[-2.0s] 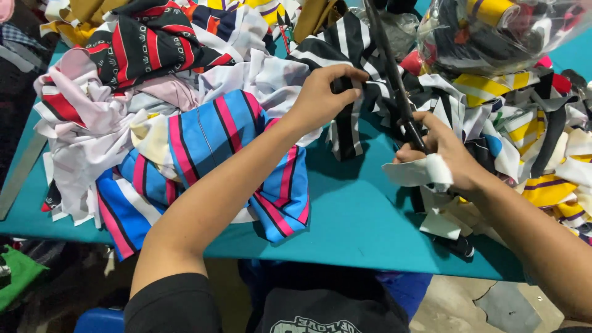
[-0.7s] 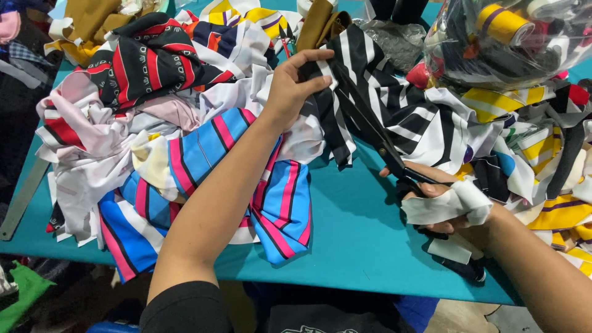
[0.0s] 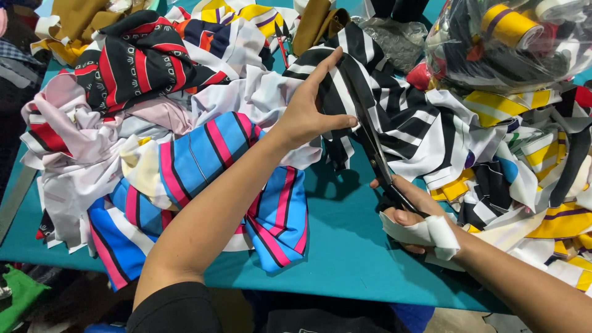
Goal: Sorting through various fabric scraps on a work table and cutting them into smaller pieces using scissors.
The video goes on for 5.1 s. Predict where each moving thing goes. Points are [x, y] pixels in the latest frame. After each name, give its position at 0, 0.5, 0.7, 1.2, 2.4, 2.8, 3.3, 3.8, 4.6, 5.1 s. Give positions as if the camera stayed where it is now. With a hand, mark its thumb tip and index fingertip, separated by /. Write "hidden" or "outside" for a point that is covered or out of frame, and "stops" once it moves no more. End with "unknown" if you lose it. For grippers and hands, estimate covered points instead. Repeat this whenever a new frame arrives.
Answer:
large black scissors: [376, 159] [379, 161] [378, 161] [378, 161] [371, 159] [373, 158] [372, 156] [375, 154] [401, 169] [453, 145]
left hand: [355, 121]/[340, 50] [362, 128]/[342, 52] [362, 129]/[344, 53] [363, 131]/[346, 54] [348, 116]/[333, 46] [356, 122]/[335, 46] [357, 127]/[336, 46] [363, 134]/[342, 50] [293, 54]/[309, 50] [324, 92]/[336, 81]
right hand: [396, 214]/[372, 187] [395, 221]/[374, 192] [389, 218]/[372, 193] [384, 219]/[368, 193] [419, 227]/[376, 177] [406, 229]/[380, 174] [393, 229]/[378, 173] [387, 236]/[380, 175] [425, 232]/[413, 169] [465, 203]/[487, 149]

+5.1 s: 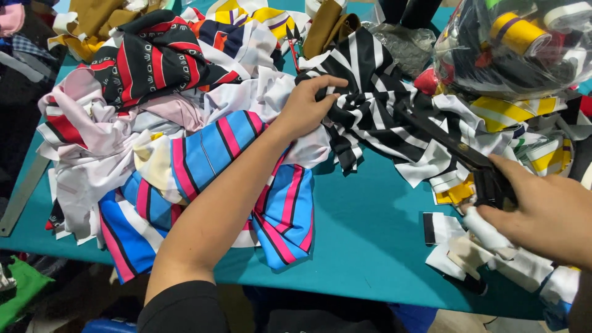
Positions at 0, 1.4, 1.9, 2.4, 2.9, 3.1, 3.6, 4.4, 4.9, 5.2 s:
large black scissors: [462, 150] [424, 107] [427, 109] [484, 99] [487, 106] [429, 121] [443, 110] [482, 103] [495, 109] [408, 125]
black and white striped fabric: [370, 104] [387, 140] [386, 136] [394, 141] [384, 116] [376, 118] [375, 111] [392, 113] [385, 112] [377, 111]
left hand: [336, 94]/[349, 83] [377, 238]/[406, 205] [345, 113]/[342, 108] [374, 108]/[369, 116] [343, 132]/[327, 121] [333, 146]/[323, 144] [345, 111]/[338, 104] [413, 69]/[420, 53] [354, 171]/[355, 170] [321, 105]/[324, 87]
right hand: [473, 207]/[495, 155] [426, 165]/[441, 121] [419, 162]/[447, 120] [449, 144]/[494, 111] [446, 149]/[498, 118] [409, 166]/[441, 123] [433, 157]/[461, 116] [442, 152]/[492, 116] [445, 154]/[498, 124] [409, 173]/[430, 134]

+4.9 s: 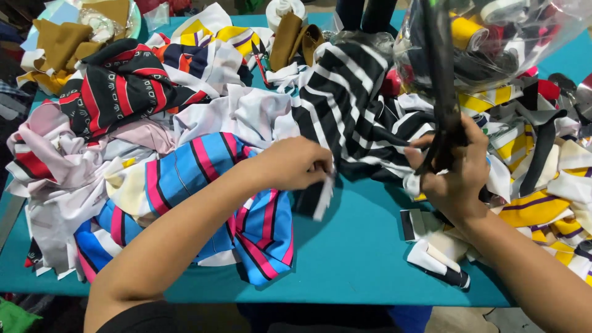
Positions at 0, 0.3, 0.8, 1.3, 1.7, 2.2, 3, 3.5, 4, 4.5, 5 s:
large black scissors: [447, 104] [373, 126] [392, 109] [392, 108] [391, 109] [389, 109] [399, 105] [413, 102] [413, 109] [388, 170] [379, 189]
left hand: [325, 176]/[327, 175] [291, 114]/[291, 96] [324, 124]/[311, 115] [266, 132]/[261, 136] [320, 147]/[293, 148] [323, 124]/[319, 135] [330, 129]/[347, 126] [339, 141]/[351, 138] [331, 131]/[339, 122] [321, 118]/[323, 97] [326, 131]/[325, 95]
right hand: [408, 151]/[450, 118] [380, 173]/[395, 133] [394, 157]/[412, 118] [395, 159]/[412, 118] [393, 159]/[412, 119] [392, 160]/[409, 120] [396, 157]/[416, 117] [405, 151]/[428, 120] [411, 157]/[408, 132] [429, 236]/[408, 185] [436, 231]/[391, 208]

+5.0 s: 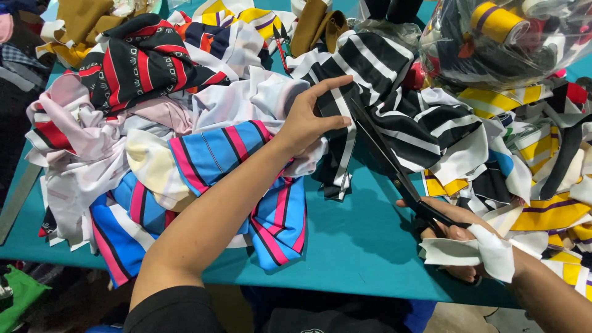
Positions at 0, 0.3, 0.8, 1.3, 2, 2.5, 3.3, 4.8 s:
large black scissors: [398, 180] [388, 170] [371, 157] [372, 159] stops
left hand: [349, 119]/[350, 81] [349, 122]/[338, 60] [351, 130]/[332, 62] [355, 131]/[333, 66] [355, 133]/[333, 67] [344, 100]/[336, 62] [345, 119]/[337, 60] [354, 134]/[340, 65]
right hand: [457, 225]/[407, 201] [443, 224]/[390, 200] [394, 211]/[366, 185] [389, 214]/[367, 193] [376, 214]/[366, 194] stops

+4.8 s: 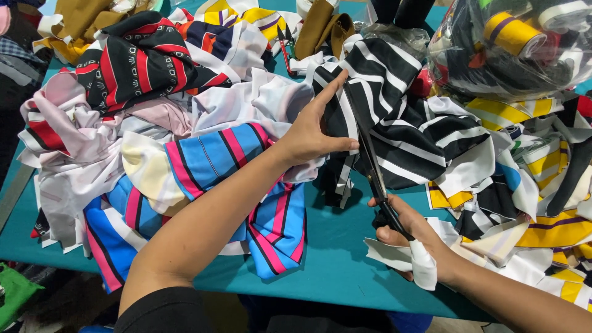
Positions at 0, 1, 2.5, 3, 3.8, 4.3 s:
left hand: [357, 143]/[345, 71] [352, 127]/[346, 73] [354, 135]/[346, 68] [355, 140]/[341, 68] [346, 113]/[347, 76] [356, 136]/[341, 64]

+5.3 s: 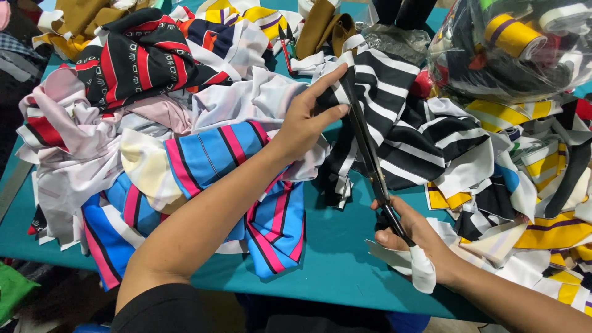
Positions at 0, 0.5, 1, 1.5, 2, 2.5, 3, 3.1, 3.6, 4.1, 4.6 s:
large black scissors: [376, 175] [376, 174] [376, 176] [376, 175] [375, 175] [375, 174] [378, 175] [377, 175] [378, 173] [379, 170] [413, 144]
black and white striped fabric: [381, 118] [381, 119] [381, 120] [385, 121] [384, 122] [386, 128] [389, 127] [388, 127] [390, 127] [395, 130] [398, 132]
left hand: [346, 107]/[347, 67] [358, 137]/[352, 69] [357, 140]/[352, 68] [338, 92]/[332, 79] [344, 101]/[347, 108] [344, 111]/[354, 111] [348, 116]/[353, 122] [348, 117]/[347, 126] [353, 122]/[361, 125] [359, 133]/[367, 131] [384, 190]/[362, 180]
right hand: [376, 231]/[369, 211] [385, 238]/[370, 210] [376, 237]/[369, 211] [375, 231]/[369, 210] [375, 232]/[368, 208] [384, 240]/[370, 210] [379, 241]/[370, 212] [375, 238]/[369, 213] [377, 241]/[369, 211] [372, 228]/[368, 206] [422, 194]/[434, 139]

